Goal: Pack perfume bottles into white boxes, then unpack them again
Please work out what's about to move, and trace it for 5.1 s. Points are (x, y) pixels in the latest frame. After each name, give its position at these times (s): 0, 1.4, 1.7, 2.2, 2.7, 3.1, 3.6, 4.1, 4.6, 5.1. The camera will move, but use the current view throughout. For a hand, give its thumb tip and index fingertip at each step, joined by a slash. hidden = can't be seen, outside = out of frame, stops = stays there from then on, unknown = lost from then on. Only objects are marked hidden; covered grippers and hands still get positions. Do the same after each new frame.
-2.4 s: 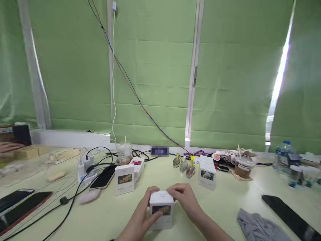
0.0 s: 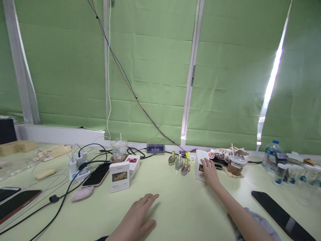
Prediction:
white perfume box with yellow picture: (119, 177) (120, 182) (119, 182) (121, 181) (121, 180) (134, 185) (163, 188) (165, 189) stops
yellowish perfume bottle with gold cap: (172, 159) (172, 159) (172, 159) (172, 159) (168, 163) (164, 161) (164, 155) (165, 167) (166, 170) (165, 173)
left hand: (151, 222)/(160, 196) (114, 179)/(116, 180) (118, 176)/(115, 180) (121, 180)/(118, 167) (121, 179)/(118, 166) (131, 184)/(130, 171) (161, 188)/(159, 170) (167, 189)/(161, 168) (170, 187)/(169, 180) (170, 189)/(168, 180)
right hand: (206, 172)/(202, 161) (172, 156)/(172, 152) (170, 158)/(170, 155) (170, 159)/(170, 156) (166, 162)/(166, 159) (166, 167)/(165, 156) (166, 163)/(174, 152) (167, 176)/(168, 164) (166, 181)/(168, 171) (167, 179)/(166, 178)

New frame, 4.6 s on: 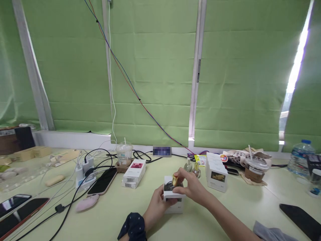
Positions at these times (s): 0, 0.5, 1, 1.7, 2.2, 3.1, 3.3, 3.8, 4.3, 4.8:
white perfume box with yellow picture: (174, 199) (174, 200) (174, 200) (174, 201) (175, 199) (174, 199) (175, 199) (174, 198) (173, 199) (200, 197)
left hand: (179, 200)/(177, 189) (179, 201)/(176, 191) (178, 200)/(174, 188) (174, 197)/(171, 189) (173, 195)/(172, 186) (176, 196)/(172, 186) (176, 197)/(172, 187) (176, 201)/(169, 179) (175, 200)/(172, 186) (165, 193)/(165, 176)
right hand: (173, 192)/(175, 180) (175, 189)/(173, 189) (176, 188)/(174, 191) (179, 190)/(175, 192) (184, 177)/(180, 178) (179, 182)/(177, 185) (179, 182)/(177, 185) (179, 182)/(177, 185) (176, 200)/(176, 190) (207, 197)/(203, 190)

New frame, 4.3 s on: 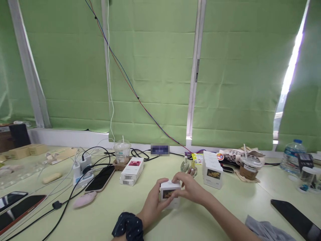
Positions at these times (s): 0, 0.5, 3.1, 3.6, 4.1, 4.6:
white perfume box with yellow picture: (170, 194) (196, 193) (215, 180) stops
white perfume box with pink picture: (133, 167) (133, 167) (161, 183) (174, 194) (176, 197) (177, 198)
pink perfume bottle with gold cap: (193, 170) (193, 170) hidden (190, 172) (193, 158) (178, 170)
left hand: (172, 196)/(169, 182) (162, 189)/(162, 173) (162, 173)/(159, 172) (163, 184)/(167, 187) (162, 191)/(168, 192) (169, 189)/(170, 193)
right hand: (172, 196)/(173, 186) (202, 193)/(199, 186) unknown

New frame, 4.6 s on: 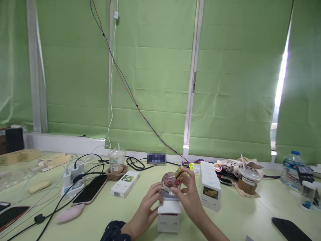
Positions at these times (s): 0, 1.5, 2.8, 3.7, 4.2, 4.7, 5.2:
pink perfume bottle with gold cap: (171, 181) (171, 197) (170, 201) hidden hidden hidden hidden
left hand: (163, 203)/(164, 208) (176, 214)/(175, 202) (173, 215)/(171, 199) (166, 213)/(169, 205) (166, 204)/(168, 203) (167, 201)/(167, 196) (167, 201)/(167, 192)
right hand: (173, 187)/(180, 170) (175, 205)/(171, 186) (176, 205)/(170, 204) (181, 204)/(177, 193) (178, 206)/(177, 194) (174, 188)/(174, 193) (175, 191)/(173, 194)

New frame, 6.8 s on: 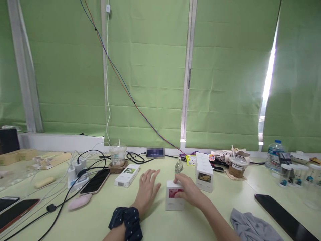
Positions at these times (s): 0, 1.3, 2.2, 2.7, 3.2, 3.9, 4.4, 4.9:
white perfume box with pink picture: (175, 195) (204, 183) stops
white perfume box with green picture: (127, 175) (139, 181) (159, 192) (158, 201) (160, 191) (161, 183) stops
left hand: (157, 184)/(158, 172) (136, 177)/(130, 176) unknown
right hand: (178, 195)/(175, 186) (211, 182)/(204, 174) (163, 184)/(165, 178) (161, 190)/(164, 188) (164, 184)/(169, 178) (166, 180)/(173, 178) (179, 174)/(182, 167) (173, 169)/(179, 157)

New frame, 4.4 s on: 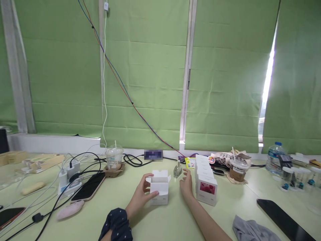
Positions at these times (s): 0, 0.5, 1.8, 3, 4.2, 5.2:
clear perfume bottle with silver cap: (178, 170) (177, 168) hidden (157, 181) hidden hidden
left hand: (158, 190)/(154, 177) (158, 190)/(153, 178) (157, 191)/(153, 178) (161, 193)/(160, 185) (161, 194)/(160, 186) (160, 192)/(157, 182)
right hand: (179, 178)/(182, 170) (172, 172)/(178, 160) unknown

